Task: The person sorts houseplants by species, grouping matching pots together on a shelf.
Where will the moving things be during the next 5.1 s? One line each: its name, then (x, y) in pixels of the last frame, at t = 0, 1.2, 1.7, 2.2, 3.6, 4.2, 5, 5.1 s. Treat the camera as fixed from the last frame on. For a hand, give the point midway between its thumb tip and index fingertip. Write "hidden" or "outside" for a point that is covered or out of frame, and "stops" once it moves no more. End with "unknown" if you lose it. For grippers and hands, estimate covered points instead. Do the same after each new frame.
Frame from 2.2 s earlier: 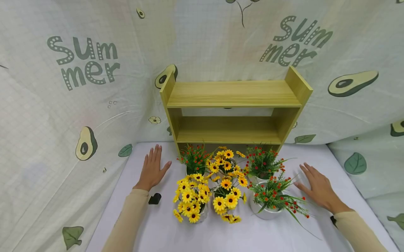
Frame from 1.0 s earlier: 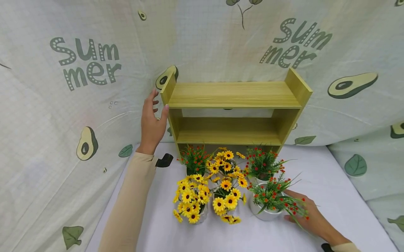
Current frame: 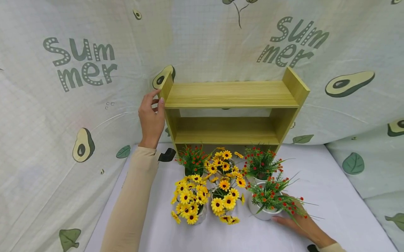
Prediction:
red-flowered plant in tall ribbed white pot: (269, 200) (269, 199) (268, 199) (271, 200) (272, 110) (268, 78) (272, 69) (272, 69)
right hand: (280, 210) (279, 205) (275, 205) (271, 204) (270, 112) (263, 84) (276, 68) (277, 69)

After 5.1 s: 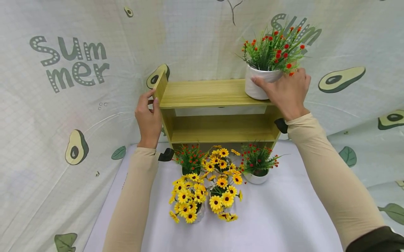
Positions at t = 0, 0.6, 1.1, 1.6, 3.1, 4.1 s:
right hand: (271, 66) (275, 77) (279, 112) (280, 152) (267, 173) (270, 176)

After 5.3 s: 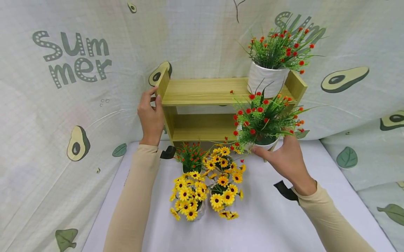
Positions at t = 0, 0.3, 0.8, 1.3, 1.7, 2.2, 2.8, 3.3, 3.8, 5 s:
red-flowered plant in round smooth white pot: (263, 127) (247, 103) (228, 74) (222, 67) stops
right hand: (263, 132) (249, 109) (232, 83) (228, 76) (227, 75) (233, 83) (249, 145) (251, 179) (237, 200) (231, 201)

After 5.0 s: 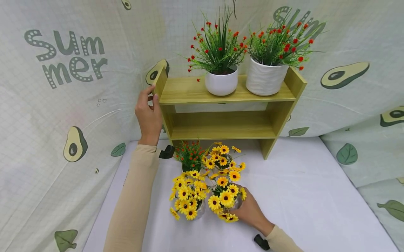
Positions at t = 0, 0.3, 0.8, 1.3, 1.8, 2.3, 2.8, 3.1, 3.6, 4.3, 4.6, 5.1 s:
yellow sunflowers in ribbed white pot: (225, 195) (238, 194) (259, 165) (257, 130) (252, 121) (251, 118) stops
right hand: (231, 200) (241, 197) (261, 168) (261, 135) (257, 128) (255, 128) (253, 130) (254, 129) (258, 143) (252, 161) (241, 161) (231, 164)

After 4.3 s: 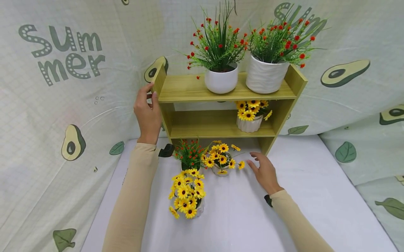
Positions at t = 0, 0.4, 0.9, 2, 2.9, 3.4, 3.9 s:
sparse yellow sunflowers in scalloped white pot: (221, 158) (221, 158) (221, 159) (222, 162) (220, 150) (213, 128) (215, 120)
right hand: (251, 159) (240, 159) (230, 163) (226, 166) (228, 147) (221, 127) (217, 126)

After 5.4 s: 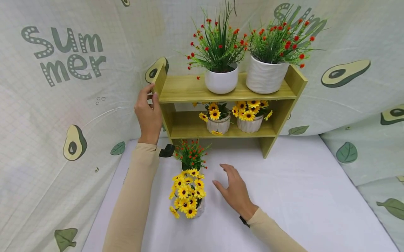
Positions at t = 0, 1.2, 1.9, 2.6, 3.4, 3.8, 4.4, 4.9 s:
dense yellow sunflowers in white pot: (189, 193) (189, 193) (195, 192) (204, 162) (186, 125) (182, 121) (183, 118) (182, 116)
right hand: (218, 175) (187, 205) (197, 199) (206, 168) (188, 133) (185, 128) (186, 122) (186, 121)

